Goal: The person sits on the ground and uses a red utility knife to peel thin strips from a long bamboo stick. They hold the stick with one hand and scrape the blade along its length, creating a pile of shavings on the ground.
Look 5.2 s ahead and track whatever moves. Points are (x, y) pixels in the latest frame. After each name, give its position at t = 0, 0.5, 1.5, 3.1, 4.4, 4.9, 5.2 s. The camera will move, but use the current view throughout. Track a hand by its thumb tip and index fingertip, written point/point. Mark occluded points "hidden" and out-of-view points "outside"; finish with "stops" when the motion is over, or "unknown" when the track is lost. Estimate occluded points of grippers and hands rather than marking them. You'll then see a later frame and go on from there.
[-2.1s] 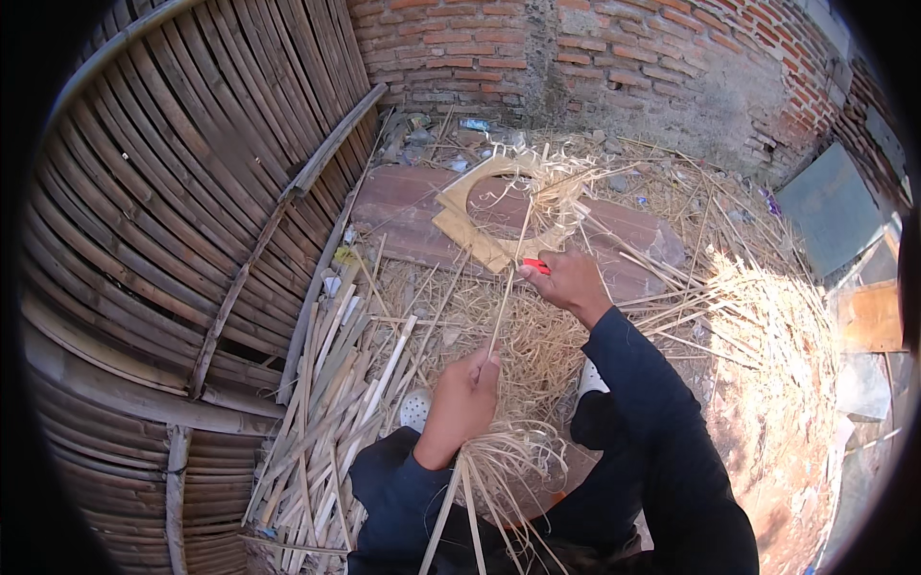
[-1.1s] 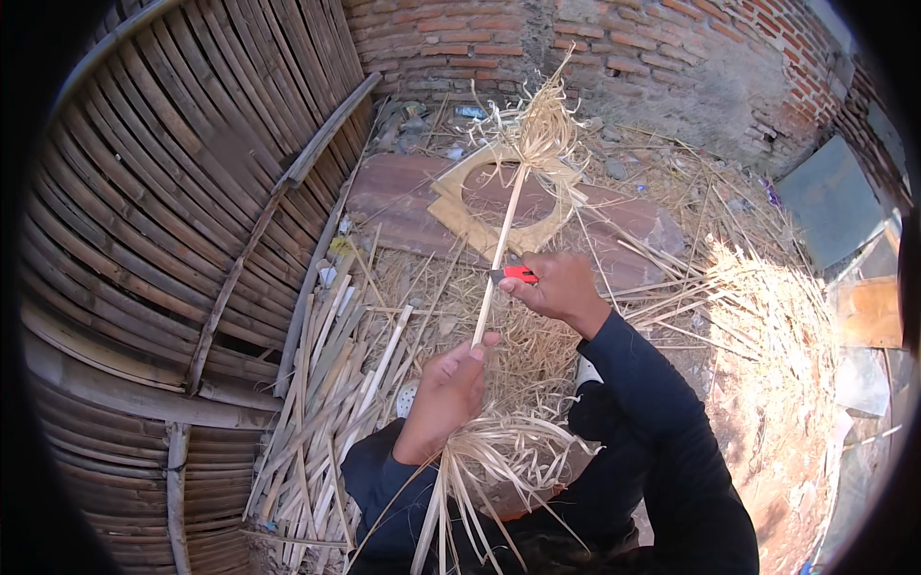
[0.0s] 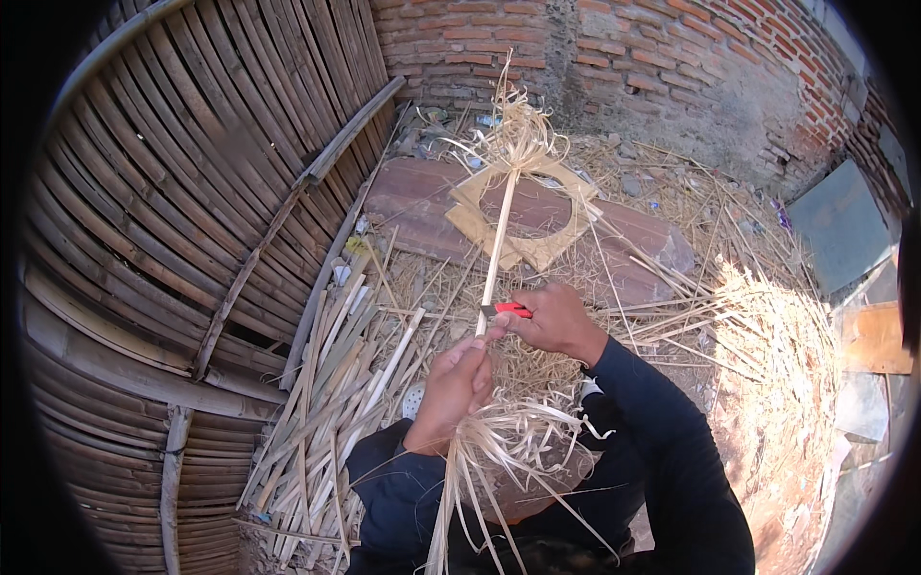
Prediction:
long bamboo stick with curled shavings: (491, 280) (498, 289) (490, 293) (542, 318) (515, 311) (494, 293) (508, 296)
red utility knife: (511, 309) (519, 284) (504, 319) (587, 235) (544, 251) (540, 275) (527, 301)
left hand: (481, 343)/(501, 335) (494, 357)/(507, 346) (479, 352)/(502, 349) (532, 378)/(550, 375) (511, 382)/(515, 356) (485, 359)/(501, 339) (492, 361)/(516, 345)
right hand: (497, 313)/(528, 313) (499, 301)/(531, 295) (490, 327)/(522, 322) (571, 227)/(591, 250) (528, 252)/(550, 258) (521, 281)/(544, 289) (511, 308)/(540, 300)

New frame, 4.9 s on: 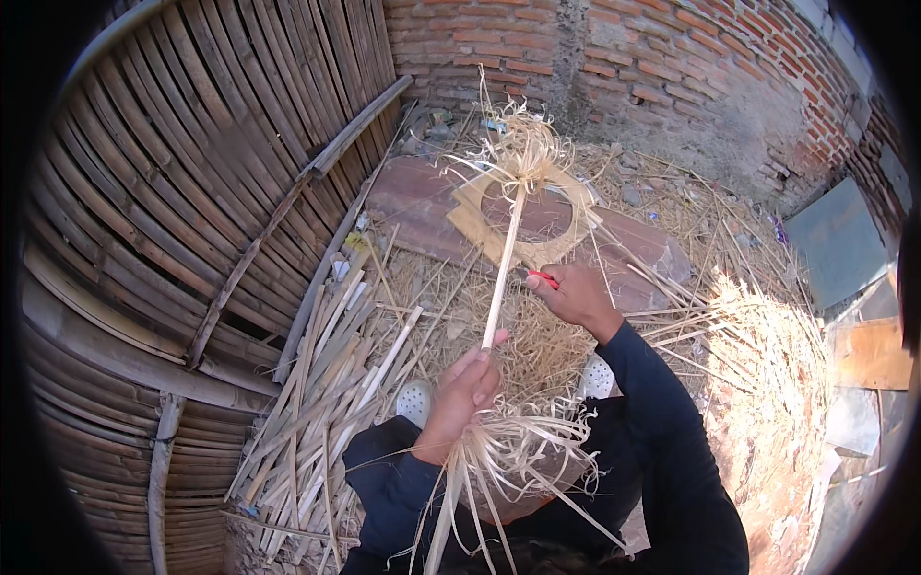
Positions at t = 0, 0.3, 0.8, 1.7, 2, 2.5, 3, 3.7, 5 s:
long bamboo stick with curled shavings: (499, 292) (513, 296) (514, 296) (549, 320) (517, 304) (519, 295) (536, 313) (507, 305) (506, 295)
red utility knife: (544, 277) (531, 302) (531, 301) (551, 264) (557, 252) (535, 309) (566, 269) (555, 260) (528, 295)
left hand: (488, 356)/(505, 338) (495, 358)/(519, 345) (494, 361)/(518, 348) (529, 386)/(551, 373) (497, 367)/(525, 360) (497, 365)/(527, 359) (516, 375)/(542, 370) (499, 366)/(514, 356) (492, 363)/(511, 357)
right hand: (526, 282)/(547, 291) (515, 308)/(543, 302) (513, 311)/(543, 306) (582, 224)/(589, 253) (559, 252)/(567, 287) (519, 321)/(547, 312) (547, 276)/(572, 272) (555, 251)/(563, 286) (508, 315)/(534, 308)

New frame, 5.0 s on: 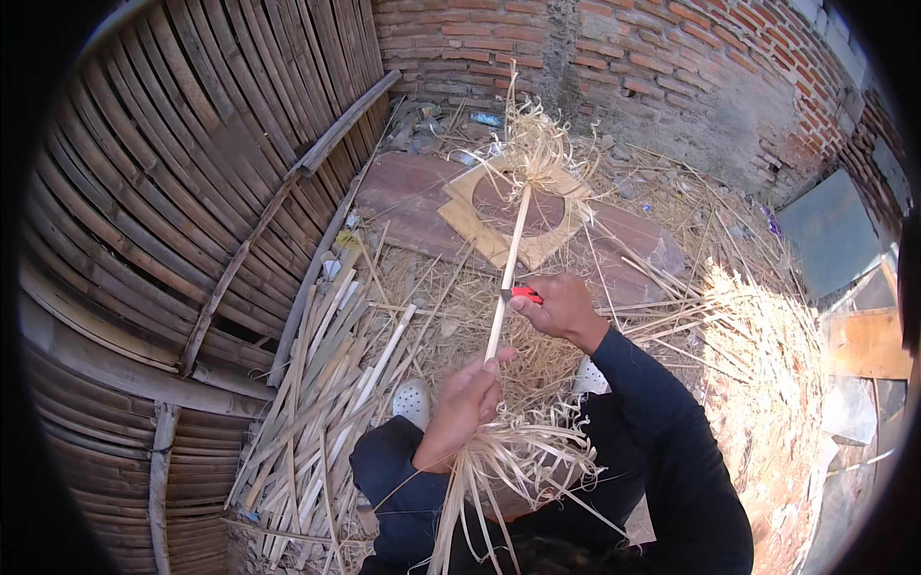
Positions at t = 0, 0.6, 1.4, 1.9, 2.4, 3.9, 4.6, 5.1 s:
long bamboo stick with curled shavings: (504, 295) (536, 318) (529, 323) (512, 316) (502, 320) (498, 345) (529, 337) (396, 279)
red utility knife: (525, 293) (568, 249) (558, 266) (544, 290) (526, 318) (523, 322) (589, 339) (656, 356)
left hand: (491, 365)/(510, 357) (518, 385)/(535, 375) (517, 397)/(536, 386) (500, 384)/(513, 371) (492, 395)/(499, 374) (489, 412)/(488, 380) (505, 417)/(504, 385) (398, 369)/(393, 336)
right hand: (505, 315)/(531, 307) (544, 257)/(565, 267) (546, 261)/(568, 267) (532, 273)/(547, 291) (505, 328)/(527, 325) (507, 329)/(530, 328) (558, 259)/(559, 288) (619, 364)/(621, 375)

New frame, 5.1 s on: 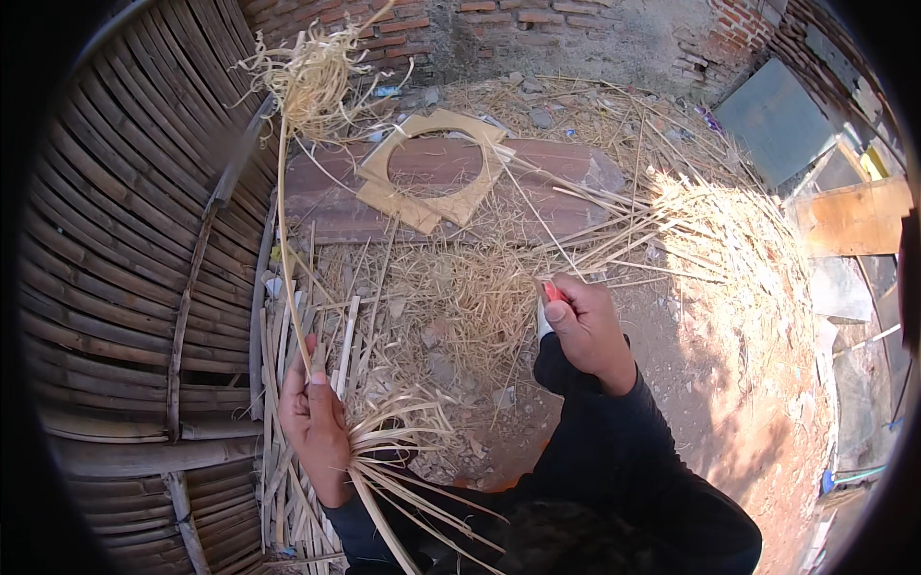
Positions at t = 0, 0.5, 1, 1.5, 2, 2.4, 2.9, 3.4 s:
long bamboo stick with curled shavings: (289, 287) (124, 228) (182, 162) (291, 250) (299, 241) (310, 250) (292, 320) (259, 280)
red utility knife: (553, 293) (572, 424) (562, 429) (552, 434) stops
large black knife: hidden (614, 410) (613, 412) hidden hidden hidden (637, 266) (339, 310)
left hand: (317, 374)/(307, 343) (162, 312)/(159, 275) (206, 171)/(211, 154) (222, 195)/(241, 206) (232, 186)/(247, 208) (240, 188)/(261, 221) (222, 280)/(257, 312) (208, 243)/(246, 272)
right hand: (542, 304)/(555, 313) (561, 428)/(573, 430) (595, 432)/(603, 439) (556, 345)/(565, 338) (543, 318)/(543, 303) (563, 347)/(568, 344) (627, 316)/(622, 331) (392, 345)/(404, 339)

